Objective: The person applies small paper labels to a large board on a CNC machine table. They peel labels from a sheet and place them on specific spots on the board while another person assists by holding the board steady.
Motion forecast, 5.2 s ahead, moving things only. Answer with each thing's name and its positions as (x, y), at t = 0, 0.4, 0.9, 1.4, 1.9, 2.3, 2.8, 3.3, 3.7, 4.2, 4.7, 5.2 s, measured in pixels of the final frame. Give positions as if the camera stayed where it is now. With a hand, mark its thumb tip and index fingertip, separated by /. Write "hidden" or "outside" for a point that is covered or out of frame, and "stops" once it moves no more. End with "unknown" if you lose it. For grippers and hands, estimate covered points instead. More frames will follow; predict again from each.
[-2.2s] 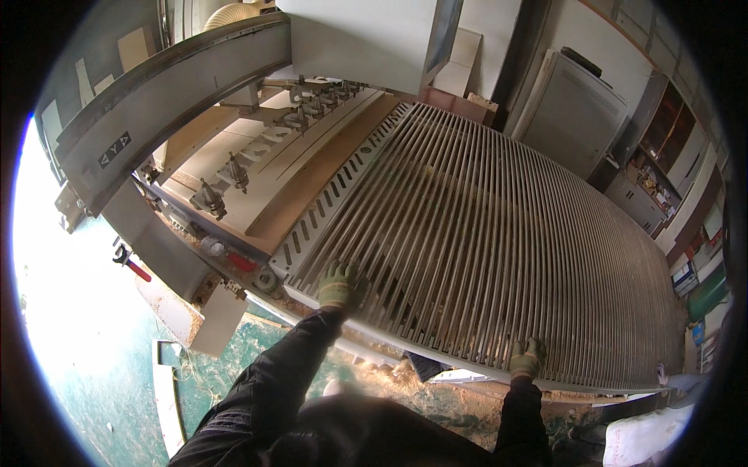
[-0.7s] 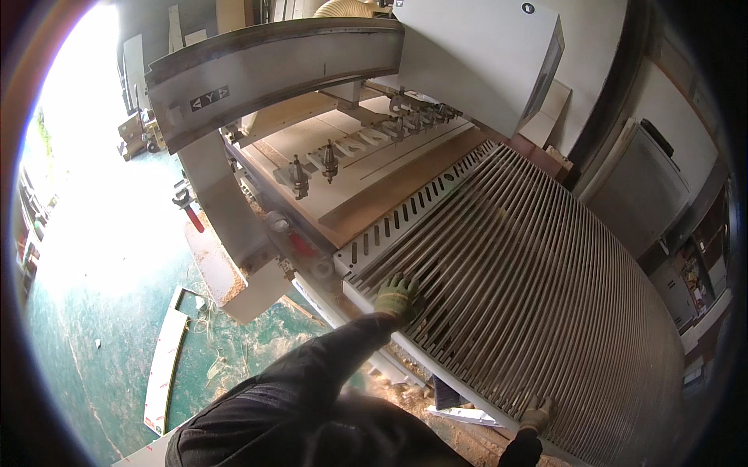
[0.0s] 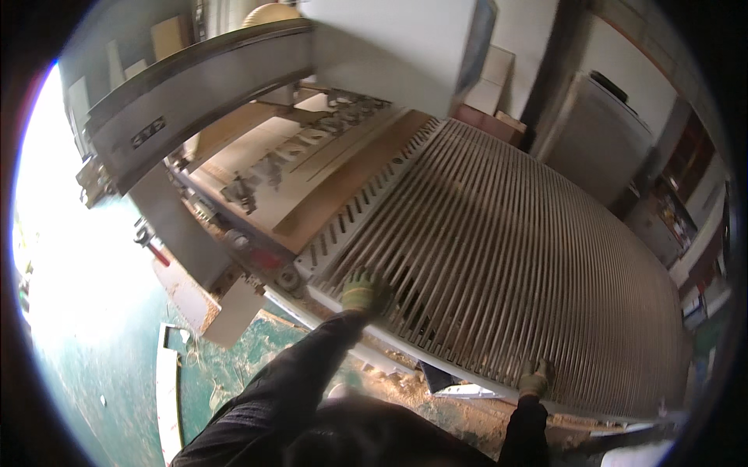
left hand: (388, 289)/(378, 269) (384, 288)/(377, 271) (380, 287)/(373, 271) (374, 285)/(368, 271) (373, 282)/(368, 272) (374, 282)/(368, 275) (373, 282)/(368, 274) (375, 282)/(369, 277) (376, 283)/(369, 274) (375, 287)/(369, 281) (384, 287)/(378, 276) (389, 287)/(381, 277)

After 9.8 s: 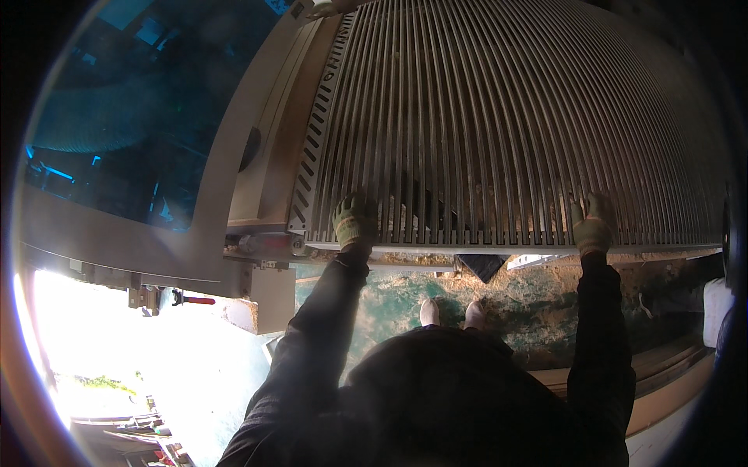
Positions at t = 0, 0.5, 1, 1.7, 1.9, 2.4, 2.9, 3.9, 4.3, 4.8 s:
left hand: (370, 200)/(361, 191) (370, 201)/(361, 190) (370, 201)/(360, 191) (370, 199)/(360, 190) (374, 204)/(359, 191) (375, 219)/(361, 206) (386, 259)/(362, 244) (313, 258)/(291, 251) (294, 245)/(279, 240) (275, 229)/(267, 229)
right hand: (575, 204)/(591, 196) (576, 203)/(591, 195) (576, 202)/(591, 196) (577, 202)/(591, 198) (577, 200)/(591, 194) (575, 202)/(589, 191) (578, 200)/(592, 188) (479, 221)/(486, 204) (472, 238)/(476, 223) (451, 257)/(461, 243)

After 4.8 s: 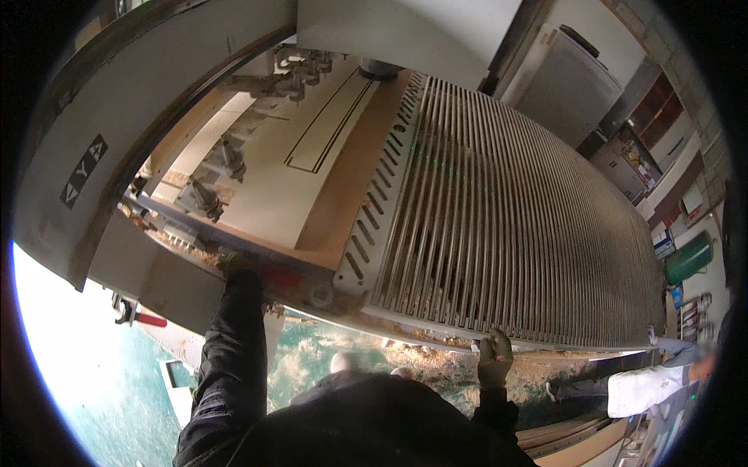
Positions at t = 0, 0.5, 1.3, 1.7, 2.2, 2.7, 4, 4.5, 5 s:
roll of white paper labels: hidden hidden (223, 258) (215, 315) (253, 400) (256, 344) (343, 358) (324, 358) (326, 349)
left hand: (250, 250)/(237, 246) (256, 262)/(246, 259) (225, 261)/(206, 250) (218, 323)/(201, 309) (249, 411)/(236, 390) (252, 359)/(236, 332) (337, 375)/(332, 345) (319, 370)/(315, 348) (328, 374)/(316, 345)
right hand: (483, 342)/(491, 333) (474, 342)/(483, 333) (449, 323)/(455, 308) (331, 323)/(322, 307) (290, 290)/(292, 281) (283, 370)/(264, 323) (358, 352)/(347, 337) (358, 354)/(346, 333) (363, 387)/(342, 344)

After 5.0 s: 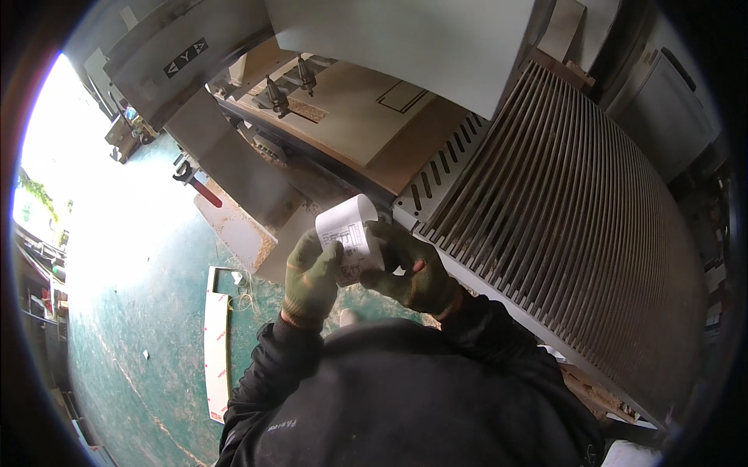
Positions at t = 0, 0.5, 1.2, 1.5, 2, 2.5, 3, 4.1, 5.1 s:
roll of white paper labels: (349, 236) (347, 238) (292, 313) (306, 315) (343, 311) (367, 290) (347, 279) (329, 291) (341, 286)
left hand: (336, 250)/(340, 224) (355, 276)/(337, 228) (288, 321)/(280, 304) (304, 330)/(292, 305) (343, 324)/(305, 277) (364, 308)/(333, 246) (346, 298)/(312, 239) (326, 309)/(283, 253) (343, 304)/(307, 251)
right hand: (366, 283)/(364, 228) (370, 276)/(367, 238) (383, 329)/(371, 292) (390, 337)/(375, 302) (402, 330)/(390, 293) (416, 313)/(429, 259) (402, 316)/(415, 260) (393, 335)/(395, 281) (400, 312)/(402, 266)

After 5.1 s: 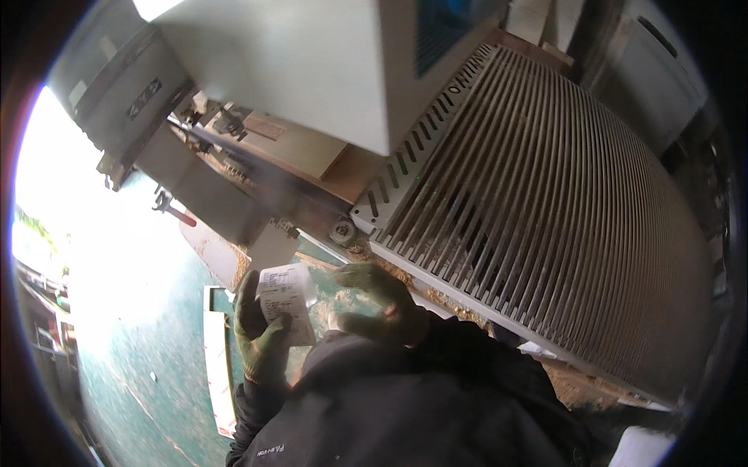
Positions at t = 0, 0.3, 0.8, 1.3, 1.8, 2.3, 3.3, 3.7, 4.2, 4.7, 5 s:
roll of white paper labels: (286, 301) (288, 272) (269, 209) (269, 188) (286, 168) (293, 162) (295, 190) (310, 198) (330, 208) (306, 213) (300, 217)
left hand: (286, 319)/(254, 270) (288, 290)/(268, 243) (261, 227)/(264, 198) (261, 204)/(266, 174) (279, 182)/(279, 148) (285, 176)/(282, 141) (297, 199)/(301, 167) (310, 203)/(313, 176) (326, 217)/(330, 189) (312, 212)/(314, 199) (303, 218)/(307, 212)
right hand: (343, 324)/(340, 279) (332, 291)/(339, 241) (272, 235)/(283, 181) (267, 216)/(286, 165) (292, 195)/(315, 143) (296, 180)/(317, 129) (302, 193)/(300, 171) (317, 209)/(315, 187) (335, 209)/(333, 201) (312, 208)/(313, 197) (300, 218)/(300, 200)

